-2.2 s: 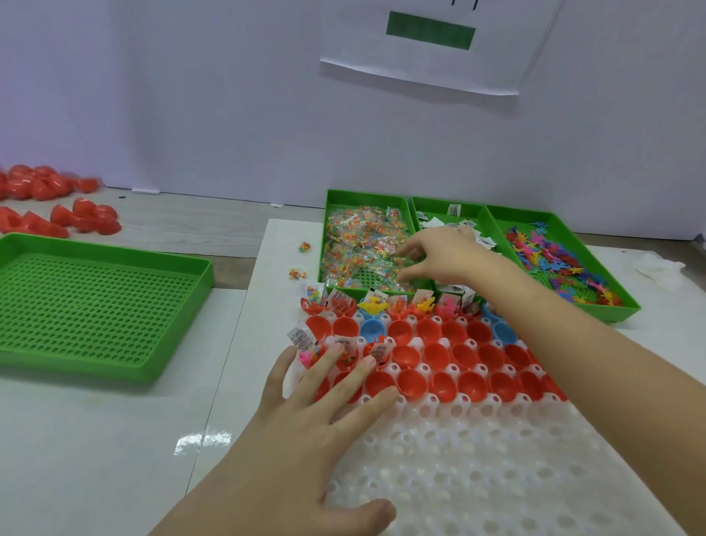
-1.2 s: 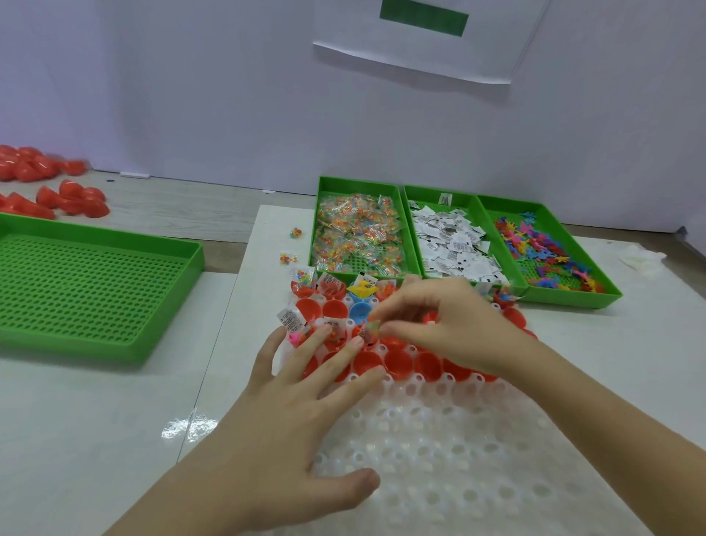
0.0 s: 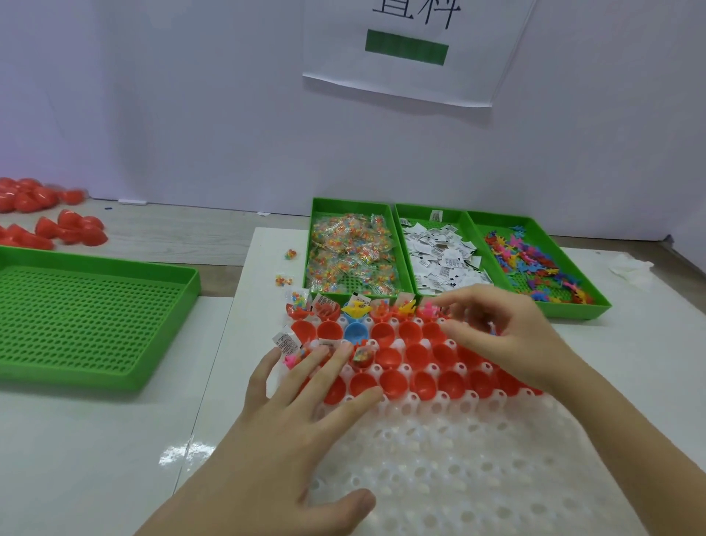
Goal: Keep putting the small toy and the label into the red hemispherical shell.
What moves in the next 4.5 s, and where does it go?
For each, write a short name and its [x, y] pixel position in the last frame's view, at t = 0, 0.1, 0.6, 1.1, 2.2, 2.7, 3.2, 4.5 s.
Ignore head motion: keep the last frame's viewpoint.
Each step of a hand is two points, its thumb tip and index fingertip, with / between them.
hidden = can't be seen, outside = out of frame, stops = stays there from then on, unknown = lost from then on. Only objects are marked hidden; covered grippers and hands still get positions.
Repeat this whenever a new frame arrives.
small orange plastic toy: hidden hidden hidden [541, 273] [399, 342] stops
clear packet of colorful beads: hidden hidden hidden [390, 269] [345, 279] [360, 296] [394, 348] hidden
left hand: [374, 491]/[376, 396] [375, 476]/[386, 392] [339, 276]/[364, 261] [392, 274]/[390, 263] [342, 275]/[342, 275] [353, 288]/[356, 293] [394, 331]/[394, 334] [409, 348]/[400, 341]
right hand: [439, 328]/[430, 307] [487, 304]/[481, 287] [517, 294]/[526, 287] [519, 286]/[530, 281] [396, 341]/[381, 332] [388, 342]/[371, 301] [512, 265]/[527, 225] [446, 269]/[443, 266]

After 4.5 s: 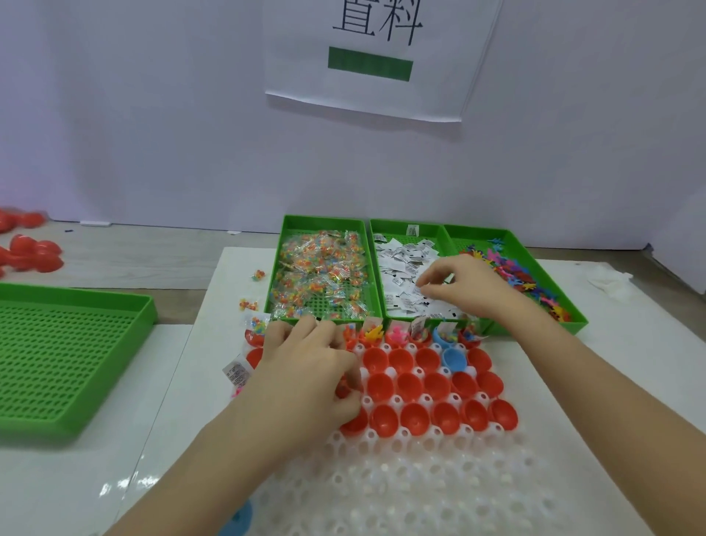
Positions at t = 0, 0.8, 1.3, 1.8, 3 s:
white paper label: [422, 290] [355, 367] [352, 379] [349, 385] [354, 384]
left hand: [369, 379]/[364, 369] [330, 456]/[332, 447] [334, 476]/[328, 459] [331, 469]/[321, 452] [343, 478]/[329, 470]
right hand: [417, 288]/[413, 286] [367, 364]/[356, 357] [360, 375]/[353, 368] [351, 376]/[342, 375] [350, 356]/[346, 349]

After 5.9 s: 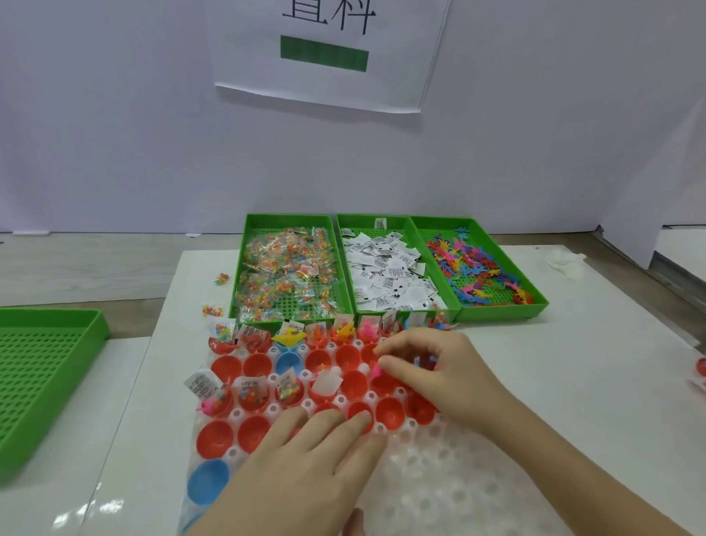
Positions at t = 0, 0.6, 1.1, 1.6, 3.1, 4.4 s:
small pink plastic toy: [377, 369] [362, 372] [349, 374] stops
white paper label: hidden hidden hidden [413, 283] hidden [354, 381]
left hand: [363, 507]/[379, 470] [353, 509]/[370, 491] [364, 519]/[374, 501] [362, 503]/[377, 494] [351, 495]/[375, 488] [277, 281]/[283, 273]
right hand: [378, 362]/[372, 356] [349, 368]/[342, 350] [427, 270]/[420, 263] [412, 286]/[416, 283] [339, 360]/[296, 331] [333, 263]/[326, 264]

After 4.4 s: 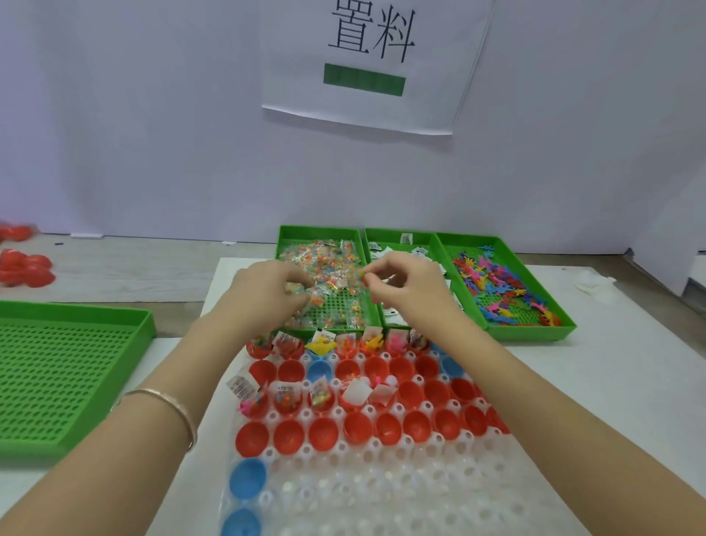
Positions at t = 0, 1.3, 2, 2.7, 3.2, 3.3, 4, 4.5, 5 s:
clear packet of colorful beads: [357, 276] [376, 400] [385, 399] stops
white barcode label: hidden hidden [432, 307] [444, 293] [420, 368] [418, 382] [412, 387] stops
clear packet of colorful beads: hidden hidden hidden [343, 290] [366, 310] [369, 317] [420, 344] [417, 378] [429, 394]
left hand: [310, 291]/[315, 284] [294, 304]/[302, 292] [346, 302]/[352, 292] [350, 303]/[346, 301] [368, 295]/[359, 290] [370, 307]/[360, 299] [403, 346]/[400, 334] [411, 373]/[421, 370] [421, 377]/[431, 380]
right hand: [365, 277]/[359, 278] [374, 391]/[365, 389] [426, 317]/[426, 308] [441, 290]/[440, 290] [428, 370]/[429, 364] [423, 383]/[421, 382] [433, 354]/[428, 313] [481, 339]/[487, 319] [526, 333]/[531, 317]

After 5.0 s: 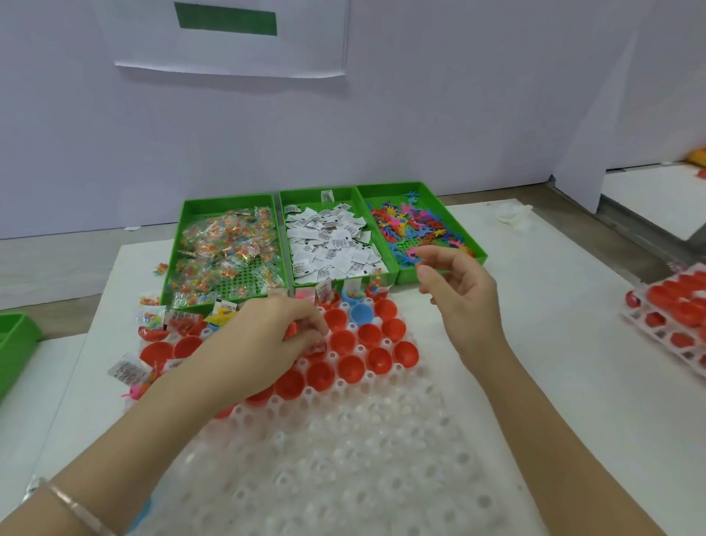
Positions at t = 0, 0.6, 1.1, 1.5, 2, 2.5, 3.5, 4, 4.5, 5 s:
small blue plastic toy: hidden hidden hidden hidden hidden hidden [406, 256] [431, 243] [300, 294] [313, 309]
left hand: [320, 329]/[330, 330] [317, 331]/[333, 331] [319, 334]/[329, 337] [321, 339]/[324, 338] [322, 334]/[333, 340] [319, 325]/[321, 324] [249, 323]/[254, 319] [255, 324]/[260, 322] [287, 306]/[286, 283] [298, 325]/[296, 308]
right hand: [419, 268]/[416, 252] [328, 383]/[325, 381] [333, 374]/[329, 371] [333, 379]/[326, 376] [325, 378]/[315, 364] [317, 375]/[316, 360] [407, 259]/[413, 259] [422, 247]/[423, 212] [295, 276]/[304, 242] [318, 299]/[315, 273]

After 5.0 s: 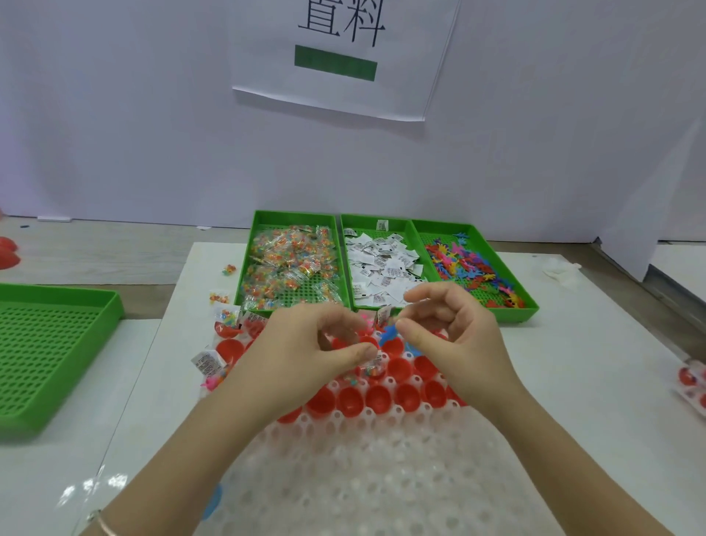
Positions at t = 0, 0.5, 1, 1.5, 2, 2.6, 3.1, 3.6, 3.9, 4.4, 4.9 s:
small blue plastic toy: [388, 334] [374, 372] [375, 376] [375, 376] [375, 376] [375, 376] [375, 376] [375, 376] [375, 376] [375, 376] hidden
left hand: [379, 347]/[375, 330] [313, 293]/[314, 287] [317, 262]/[320, 262] [342, 271]/[331, 262] [365, 287]/[367, 284] [369, 294]/[370, 292] [369, 295]/[363, 289] [374, 284]/[372, 278] [462, 259]/[457, 256] [475, 288]/[474, 292] [477, 287]/[484, 283]
right hand: [395, 325]/[401, 301] [376, 362]/[380, 342] [432, 277]/[442, 251] [469, 252]/[485, 229] [497, 244]/[512, 226] [499, 247]/[506, 232] [502, 247]/[507, 231] [511, 243]/[518, 229] [559, 241]/[567, 227] [576, 242]/[585, 228] [518, 293]/[511, 286]

